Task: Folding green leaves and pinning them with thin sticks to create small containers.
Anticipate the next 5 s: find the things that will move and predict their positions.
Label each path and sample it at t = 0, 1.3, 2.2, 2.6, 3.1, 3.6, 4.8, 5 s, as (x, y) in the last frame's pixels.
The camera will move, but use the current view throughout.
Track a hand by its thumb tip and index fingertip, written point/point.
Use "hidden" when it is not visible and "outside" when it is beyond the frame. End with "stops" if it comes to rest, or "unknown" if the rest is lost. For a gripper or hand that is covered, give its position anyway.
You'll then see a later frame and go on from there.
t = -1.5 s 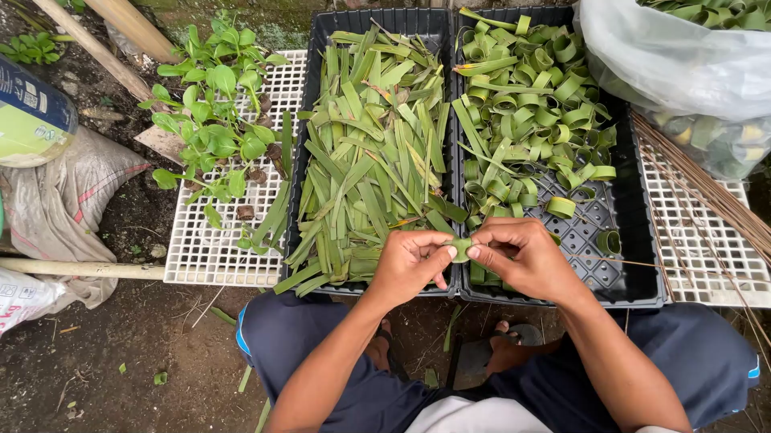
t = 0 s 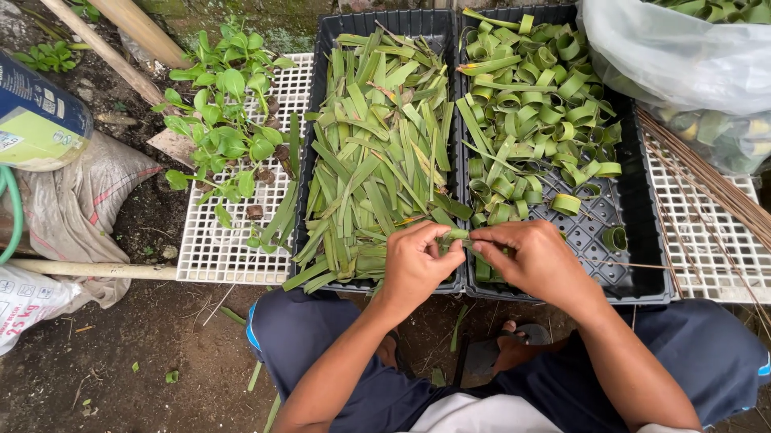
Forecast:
thin brown stick: (626, 265) (594, 336) outside outside outside (533, 123) stops
yellowish green leaf ring: (458, 236) (443, 236) (550, 239) stops
left hand: (459, 243)/(455, 238) (435, 251)/(437, 250) (427, 219)/(427, 216) (468, 223)/(472, 203) (343, 157)/(319, 139) (384, 189)/(395, 186) (289, 223)/(278, 191) (289, 221)/(283, 205)
right hand: (478, 243)/(470, 240) (495, 263)/(483, 262) (603, 210)/(608, 221) (600, 221)/(604, 225) (636, 193)/(624, 191) (507, 182)/(508, 157) (429, 189)/(426, 164) (460, 220)/(453, 198)

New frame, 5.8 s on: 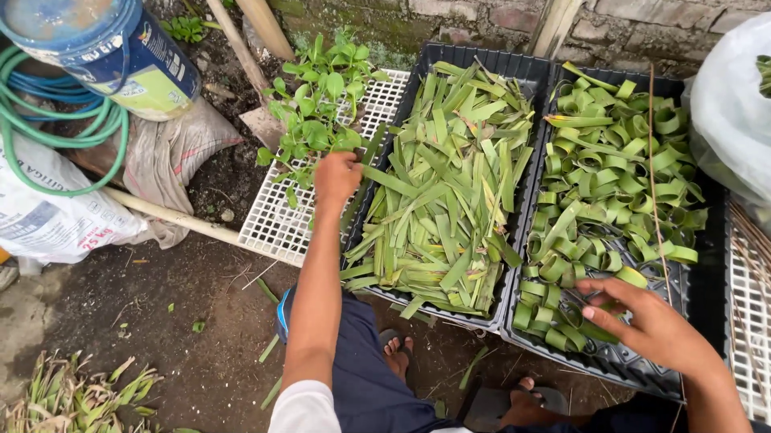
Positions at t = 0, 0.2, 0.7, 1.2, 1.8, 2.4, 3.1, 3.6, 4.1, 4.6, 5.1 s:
green leaf strip: (388, 180) (404, 180) hidden hidden hidden hidden hidden hidden hidden hidden hidden
long green leaf strip: (375, 143) (375, 143) (396, 160) stops
broad green leaf strip: (353, 207) (353, 207) (353, 207) (355, 200) (398, 204) (486, 252) (517, 277) (527, 297) (533, 306) (531, 309) (537, 289)
left hand: (363, 168)/(359, 159) (366, 176)/(363, 177) (366, 159)/(368, 148) (355, 209)/(352, 212) (395, 201)/(395, 192) (478, 253)/(479, 247) (505, 272)/(509, 260) (513, 281)/(531, 275) (518, 289)/(540, 289) (515, 289)/(537, 293) (528, 303)/(530, 294)
right hand: (586, 316)/(574, 288) (585, 320)/(576, 291) (586, 319)/(576, 296) (584, 322)/(573, 294) (575, 321)/(567, 292) (522, 309)/(526, 297) (527, 307)/(520, 300) (529, 302)/(524, 311) (544, 314)/(533, 317) (554, 305)/(527, 312) (536, 300)/(530, 299)

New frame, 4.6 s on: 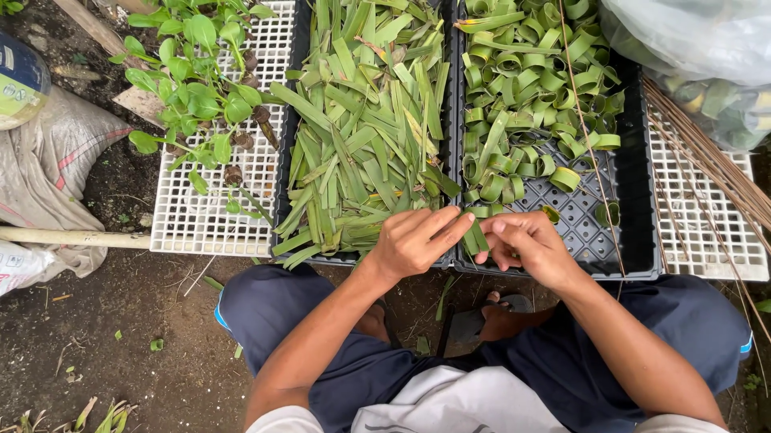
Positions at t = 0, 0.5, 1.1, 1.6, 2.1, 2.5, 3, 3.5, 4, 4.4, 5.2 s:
thin brown stick: (584, 132) (584, 132) (584, 132) (618, 161) (480, 190) (499, 195) (641, 401) outside (745, 354) (752, 352) (705, 253)
broad green leaf strip: (475, 236) (475, 213) (445, 193) (327, 144) (280, 132) (313, 142) (418, 190) (495, 198) (499, 212) stops
left hand: (455, 220)/(477, 218) (472, 230)/(473, 220) (441, 205)/(442, 195) (336, 147)/(340, 159) (296, 140)/(295, 131) (321, 150)/(319, 140) (416, 202)/(421, 194) (486, 214)/(491, 197) (486, 219)/(507, 216) (477, 222)/(500, 210) (484, 225)/(493, 205)
right hand: (497, 224)/(473, 238) (479, 225)/(473, 225) (552, 177)/(569, 151) (616, 172)/(601, 155) (541, 176)/(542, 149) (369, 183)/(373, 180) (456, 215)/(449, 210) (515, 217)/(512, 218) (507, 225)/(503, 231) (511, 218)/(502, 221) (502, 218)/(504, 224)

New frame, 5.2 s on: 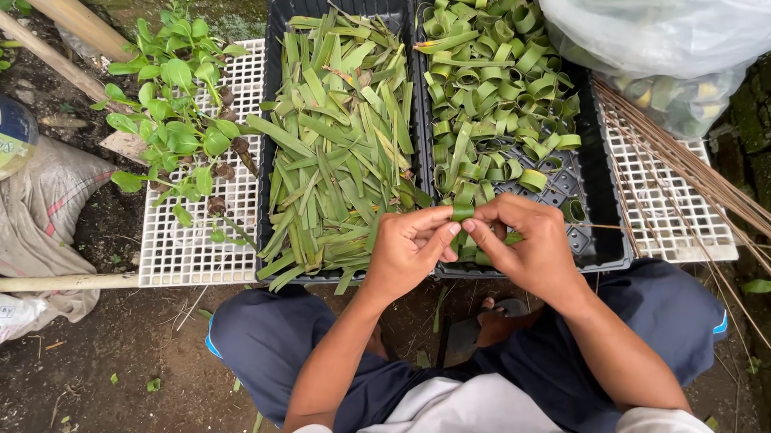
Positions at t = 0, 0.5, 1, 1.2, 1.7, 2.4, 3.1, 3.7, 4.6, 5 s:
thin brown stick: (596, 225) (587, 214) (594, 220) (592, 219) (601, 226) (610, 247) (617, 253) (712, 281) (739, 259) (737, 258)
broad green leaf strip: (463, 212) (463, 231) (465, 222) (465, 222) (462, 220) (457, 216) (445, 234) (490, 219) hidden hidden
orange-tipped leaf strip: (446, 42) (446, 42) (446, 42) (446, 42) (446, 42) (446, 42) (446, 42) (446, 42) (398, 60) hidden
left hand: (454, 229)/(461, 210) (455, 244)/(463, 234) (453, 237)/(461, 232) (453, 236)/(463, 230) (449, 237)/(455, 220) (455, 230)/(456, 220) (444, 246)/(452, 242) (469, 244)/(474, 215) (369, 64)/(365, 72) (420, 72)/(443, 58)
right hand: (469, 220)/(472, 227) (468, 235)/(470, 242) (476, 227)/(472, 229) (477, 226)/(473, 230) (473, 225)/(466, 227) (472, 229)/(469, 233) (493, 243)/(481, 248) (568, 192)/(553, 184) (578, 188)/(561, 187) (571, 194)/(559, 194)

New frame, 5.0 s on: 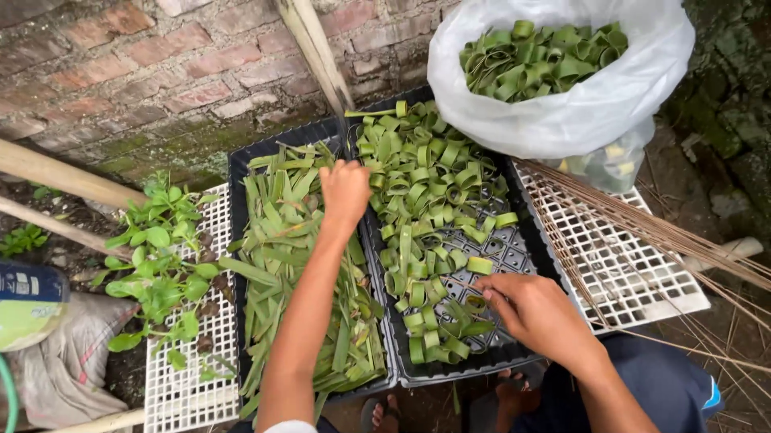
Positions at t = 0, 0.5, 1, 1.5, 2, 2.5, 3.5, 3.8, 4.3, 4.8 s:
thin brown stick: (651, 339) (642, 326) (651, 337) (660, 372) (715, 386) (684, 369) (474, 313) (465, 300) (437, 306) (437, 306)
narrow pale leaf strip: (370, 113) (370, 113) (313, 138) (275, 204) stops
light green leaf strip: hidden hidden hidden hidden hidden (381, 133) (400, 333) (397, 341) (345, 329) (361, 347)
left hand: (352, 189)/(370, 172) (349, 120)/(348, 100) (282, 158)/(288, 152) (391, 166)/(386, 154) (386, 161)/(372, 162) (383, 112)/(365, 109) (317, 310)/(322, 303) (342, 324)/(345, 313) (331, 304)/(337, 300) (339, 334)/(342, 327)
right hand: (486, 294)/(481, 291) (485, 296)/(475, 290) (488, 299)/(478, 293) (455, 315)/(449, 312) (474, 322)/(469, 325) (473, 316)/(472, 319) (385, 312)/(381, 303) (390, 322)/(392, 305) (362, 360)/(350, 359) (375, 350)/(379, 357)

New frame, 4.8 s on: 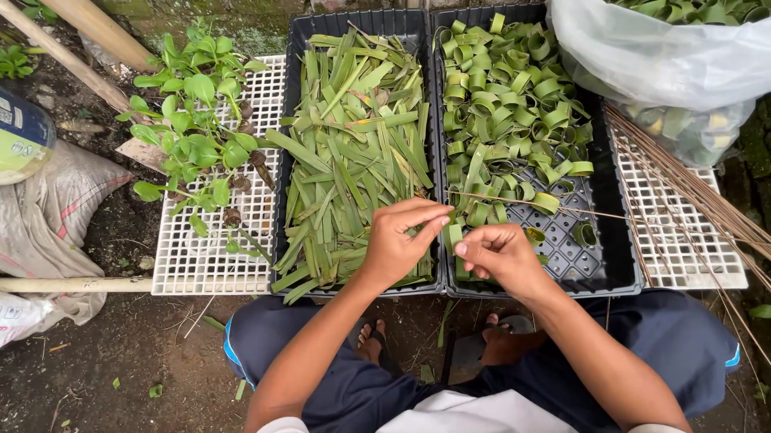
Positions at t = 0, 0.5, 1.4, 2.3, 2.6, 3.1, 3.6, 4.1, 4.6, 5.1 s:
light green leaf strip: (454, 238) (466, 242) (464, 247) (463, 251) (461, 252) (459, 236) (464, 238) (465, 246) stops
left hand: (442, 218)/(453, 209) (447, 236)/(465, 236) (455, 247)/(468, 236) (453, 247)/(467, 245) (448, 240)/(461, 242) (454, 241)/(458, 237) (455, 238)/(463, 242) (454, 235)/(461, 248) (460, 245)/(468, 244) (461, 244)/(466, 247)
right hand: (458, 247)/(459, 256) (464, 250)/(467, 259) (467, 247)/(466, 257) (467, 253)/(459, 260) (467, 250)/(457, 252) (462, 247)/(460, 250) (471, 241)/(467, 236) (470, 247)/(466, 236) (472, 241)/(471, 240) (469, 240)/(468, 240)

